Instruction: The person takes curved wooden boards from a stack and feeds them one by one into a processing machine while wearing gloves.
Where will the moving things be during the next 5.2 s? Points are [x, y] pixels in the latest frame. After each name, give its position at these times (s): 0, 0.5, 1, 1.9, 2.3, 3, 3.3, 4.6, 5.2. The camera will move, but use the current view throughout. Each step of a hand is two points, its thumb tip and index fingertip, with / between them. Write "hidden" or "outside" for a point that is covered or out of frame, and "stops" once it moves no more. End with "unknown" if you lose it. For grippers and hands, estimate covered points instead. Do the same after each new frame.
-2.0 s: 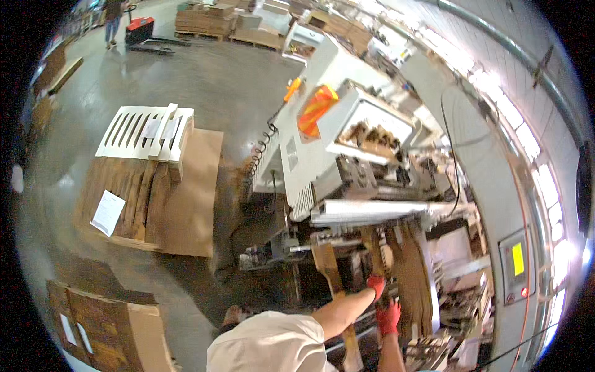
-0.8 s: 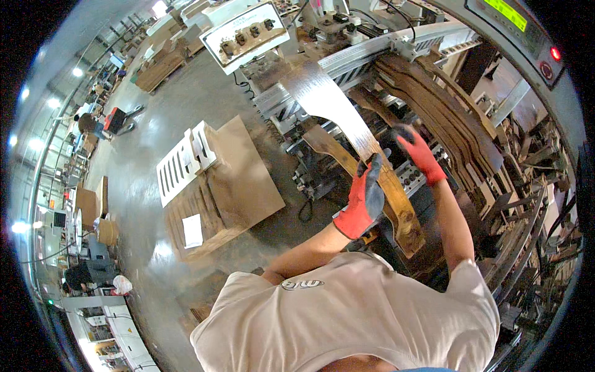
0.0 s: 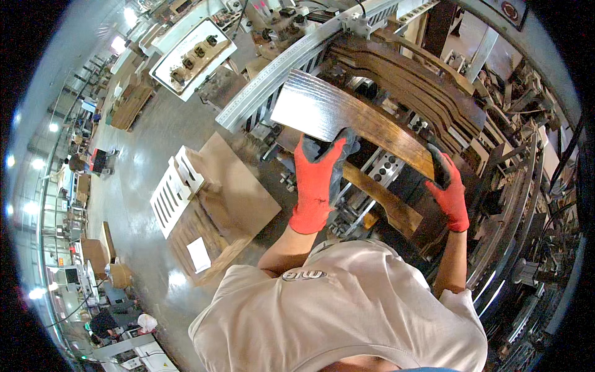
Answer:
curved dark wooden board: [381, 130] [387, 137] [387, 142] [389, 146] [390, 145] [393, 149] [395, 156] [431, 111] [374, 126]
left hand: [338, 141]/[323, 128] [332, 145]/[340, 136] [320, 155]/[343, 149] [333, 162]/[344, 156] [329, 154]/[341, 145] [332, 146]/[340, 135] [320, 131]/[329, 118] [352, 168]/[366, 160] [255, 124]/[257, 98]
right hand: [429, 184]/[437, 152] [438, 190]/[448, 156] [438, 194]/[447, 161] [439, 196]/[447, 164] [439, 196]/[449, 163] [446, 198]/[455, 163] [449, 204]/[458, 171] [451, 143]/[457, 123] [448, 172]/[438, 155]

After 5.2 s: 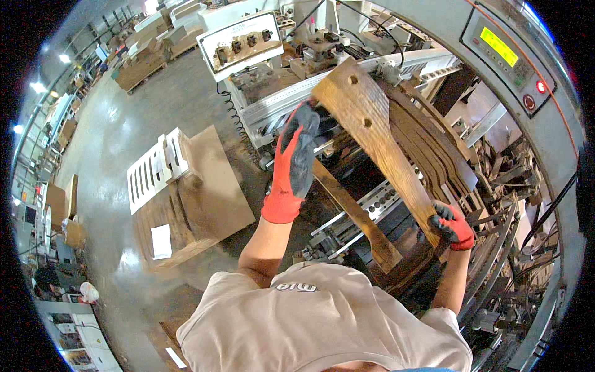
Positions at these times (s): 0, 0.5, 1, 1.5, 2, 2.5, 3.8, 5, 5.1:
curved dark wooden board: [395, 166] [410, 201] [407, 212] [453, 188] [466, 207] [492, 242] [503, 287] [429, 126] [435, 121]
left hand: [302, 129]/[308, 106] [339, 151]/[352, 136] [343, 165]/[357, 144] [369, 152]/[367, 114] [401, 174]/[411, 138] [427, 198]/[445, 167] [491, 237]/[490, 210] [160, 165]/[128, 173] [159, 169]/[128, 177]
right hand: [439, 220]/[433, 204] [437, 259]/[432, 243] [431, 268]/[426, 251] [463, 261]/[476, 244] [457, 271]/[472, 253] [459, 300]/[475, 286] [448, 363]/[470, 363] [441, 146]/[446, 134] [442, 146]/[447, 134]

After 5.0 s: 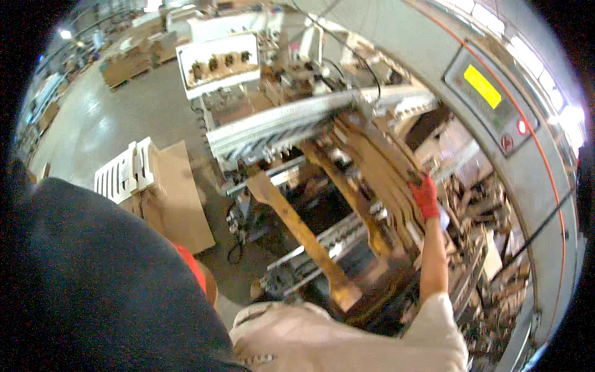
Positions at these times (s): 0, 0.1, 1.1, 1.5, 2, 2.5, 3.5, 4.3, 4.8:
curved dark wooden board: [302, 234] [302, 234] [344, 192] [378, 218] [364, 195] [371, 200] [371, 214] [350, 205] [348, 197]
left hand: [117, 178]/[86, 180] [115, 182]/[84, 185] [333, 182]/[324, 169] [365, 199]/[353, 179] [346, 166]/[333, 168] [350, 172]/[333, 176] [348, 172]/[336, 176] [339, 168]/[336, 175] [340, 173]/[333, 170]
right hand: [412, 183]/[418, 172] [413, 184]/[419, 172] [371, 246]/[380, 229] [400, 261]/[407, 261] [394, 243]/[391, 245] [398, 249]/[393, 248] [385, 265]/[391, 264] [357, 214]/[369, 202] [358, 212]/[368, 199]

